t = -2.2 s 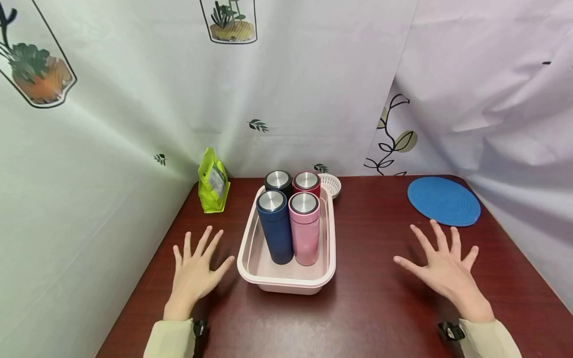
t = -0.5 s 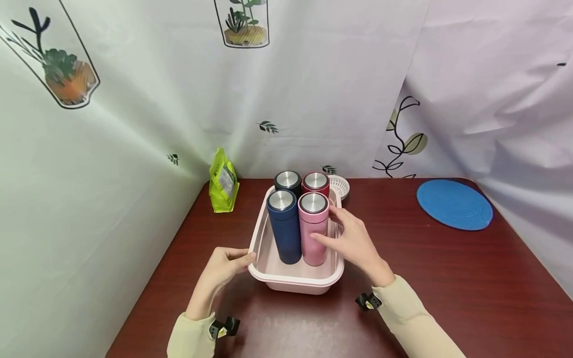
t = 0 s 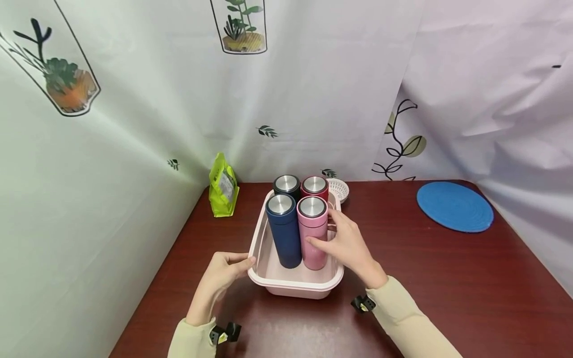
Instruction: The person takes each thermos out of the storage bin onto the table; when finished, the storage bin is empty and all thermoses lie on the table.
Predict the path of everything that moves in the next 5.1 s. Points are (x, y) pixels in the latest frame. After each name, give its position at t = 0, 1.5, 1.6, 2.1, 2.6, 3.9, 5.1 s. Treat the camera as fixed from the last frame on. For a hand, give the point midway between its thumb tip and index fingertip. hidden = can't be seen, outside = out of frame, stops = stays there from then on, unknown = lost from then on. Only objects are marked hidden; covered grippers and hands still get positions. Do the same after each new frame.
pink thermos: (313, 234) (335, 218) (338, 216) (359, 210) (379, 210) (366, 210) (364, 208)
right hand: (309, 227) (337, 214) (341, 212) (362, 207) (385, 207) (369, 206) (368, 205)

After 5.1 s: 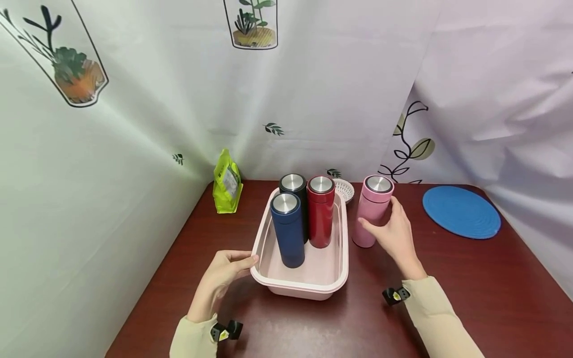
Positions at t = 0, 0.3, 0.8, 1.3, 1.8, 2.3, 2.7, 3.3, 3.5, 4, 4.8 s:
red thermos: (321, 212) (321, 212) (321, 212) (321, 212) (321, 212) (322, 213) (320, 212) (322, 213) (324, 213) (322, 213) (332, 207)
right hand: (374, 208) (380, 206) (386, 204) (362, 207) (335, 201) (320, 201) (317, 204) (317, 204) (317, 204) (320, 204) (329, 201)

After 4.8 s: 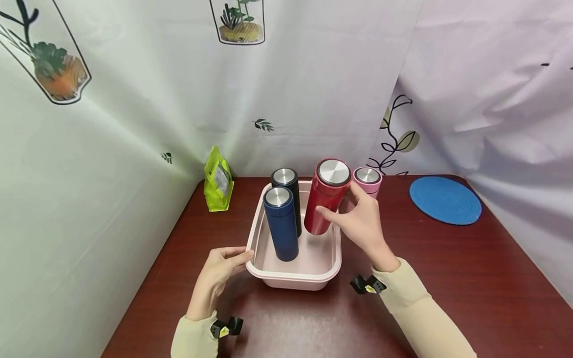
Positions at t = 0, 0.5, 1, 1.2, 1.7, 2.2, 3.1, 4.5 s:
red thermos: (326, 198) (336, 196) (354, 195) (362, 196) (375, 201) (384, 208) (398, 208) (402, 207)
right hand: (322, 194) (333, 194) (350, 193) (358, 194) (373, 198) (382, 204) (399, 201) (405, 199)

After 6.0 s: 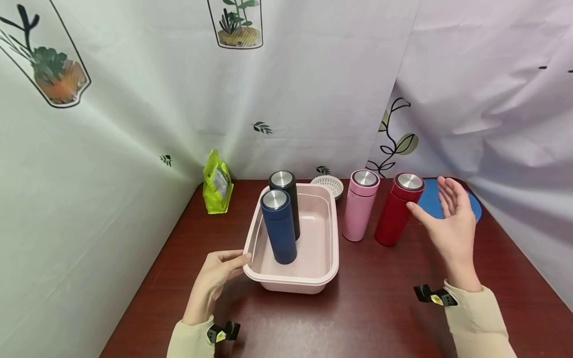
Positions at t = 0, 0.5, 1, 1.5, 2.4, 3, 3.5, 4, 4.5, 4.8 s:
navy blue thermos: (280, 227) (280, 227) (280, 227) (280, 227) (280, 227) (279, 226) (279, 226) (280, 228) (285, 226) (291, 222)
right hand: (429, 192) (406, 189) (353, 203) (312, 208) (285, 220) (279, 221) (277, 222) (278, 223) (284, 219) (290, 217)

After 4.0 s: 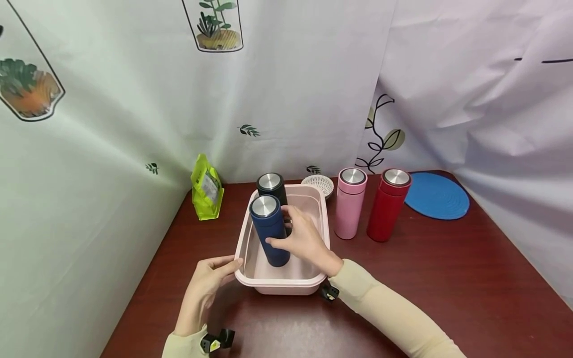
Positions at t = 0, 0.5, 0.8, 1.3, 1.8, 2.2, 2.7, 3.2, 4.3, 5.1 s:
navy blue thermos: (270, 231) (276, 228) (281, 224) (294, 219) (308, 211) (323, 204) (342, 197) (367, 197) (384, 208) (404, 217)
right hand: (267, 226) (273, 222) (279, 219) (294, 215) (311, 211) (327, 205) (348, 201) (375, 200) (393, 209) (413, 215)

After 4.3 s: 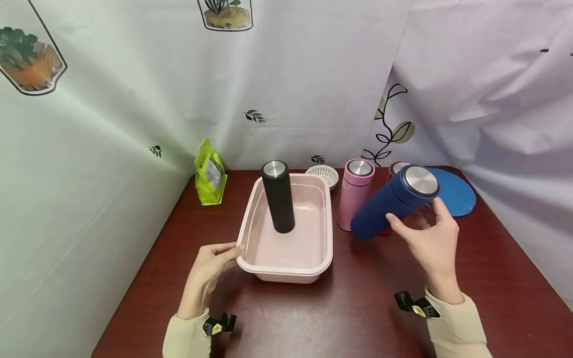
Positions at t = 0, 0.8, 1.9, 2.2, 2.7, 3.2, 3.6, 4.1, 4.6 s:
navy blue thermos: (392, 203) (412, 212) (430, 209) (433, 206) stops
right hand: (402, 204) (422, 211) (441, 203) (445, 200) (446, 198) (449, 197) (449, 208) (451, 213) (433, 205)

